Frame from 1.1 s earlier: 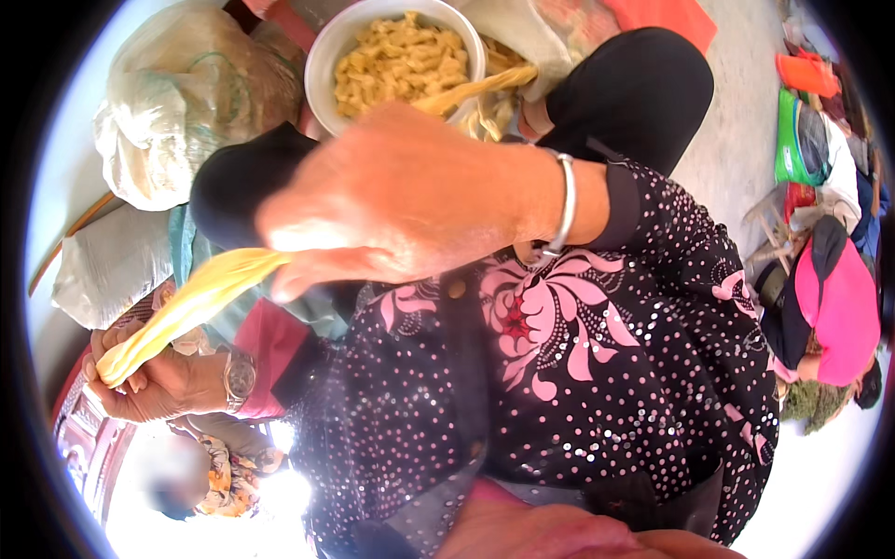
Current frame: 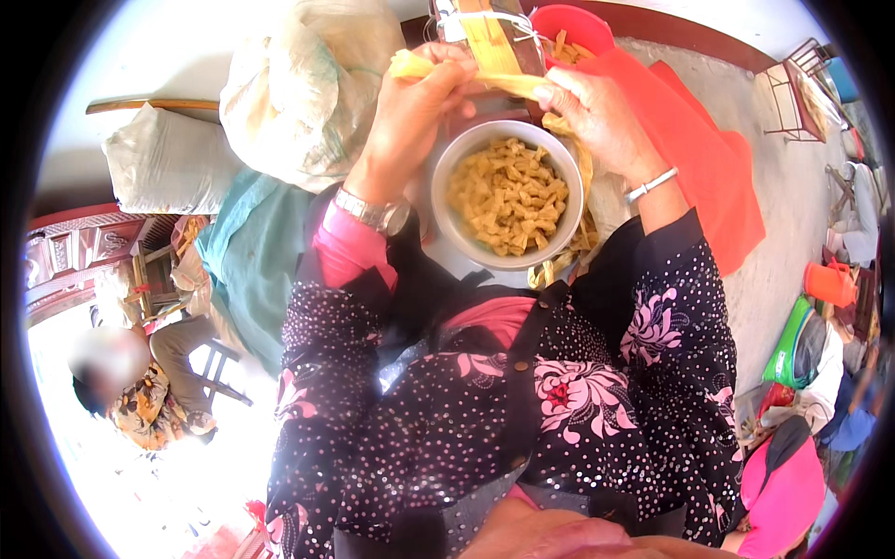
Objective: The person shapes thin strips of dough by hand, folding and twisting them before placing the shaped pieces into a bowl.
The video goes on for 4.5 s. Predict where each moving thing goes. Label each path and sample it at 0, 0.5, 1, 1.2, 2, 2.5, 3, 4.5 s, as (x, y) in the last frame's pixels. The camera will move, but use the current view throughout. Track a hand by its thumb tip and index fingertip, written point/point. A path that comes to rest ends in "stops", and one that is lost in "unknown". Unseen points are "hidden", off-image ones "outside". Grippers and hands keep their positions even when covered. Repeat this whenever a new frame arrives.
long yellow dough strip: (506, 84) (504, 30) (578, 154) (584, 177) (547, 176) (565, 167) (558, 129) (559, 129)
small knotted dough piece: (410, 64) (425, 22) (499, 140) hidden hidden hidden hidden hidden
left hand: (468, 67)/(468, 69) (472, 19)/(470, 23) (503, 165)/(489, 156) (495, 164)/(484, 145) (538, 160)/(553, 161) (533, 128)/(545, 116) (538, 96)/(559, 76) (490, 61)/(550, 88)
right hand: (539, 92)/(547, 101) (536, 34)/(551, 39) (565, 73)/(566, 94) (549, 104)/(553, 117) (575, 129)/(560, 115) (557, 109)/(553, 145) (581, 111)/(558, 109) (591, 145)/(590, 154)

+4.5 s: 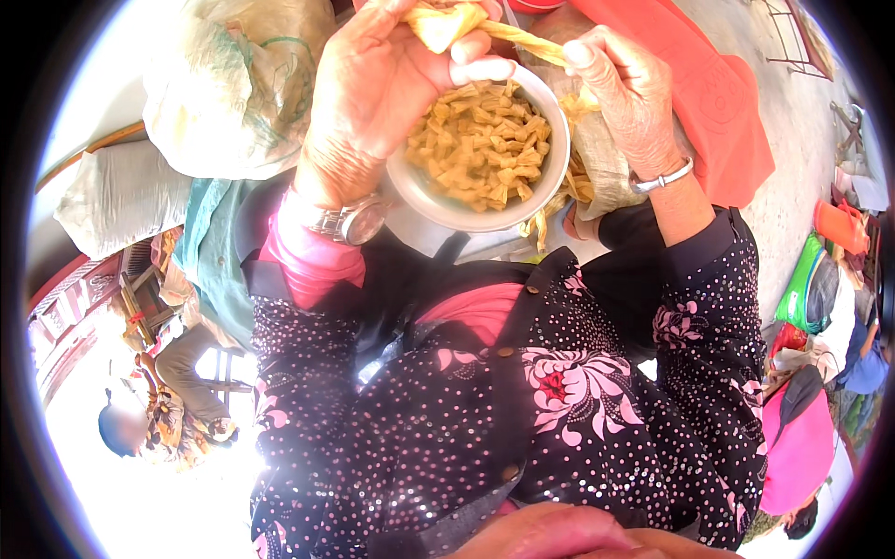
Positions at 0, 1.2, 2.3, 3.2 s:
long yellow dough strip: (510, 36) outside (415, 53) (556, 148)
left hand: outside outside (482, 94)/(481, 107) (489, 7)/outside
right hand: (560, 51)/(563, 65) outside/(518, 6) (438, 54)/(454, 56) outside/(497, 22)

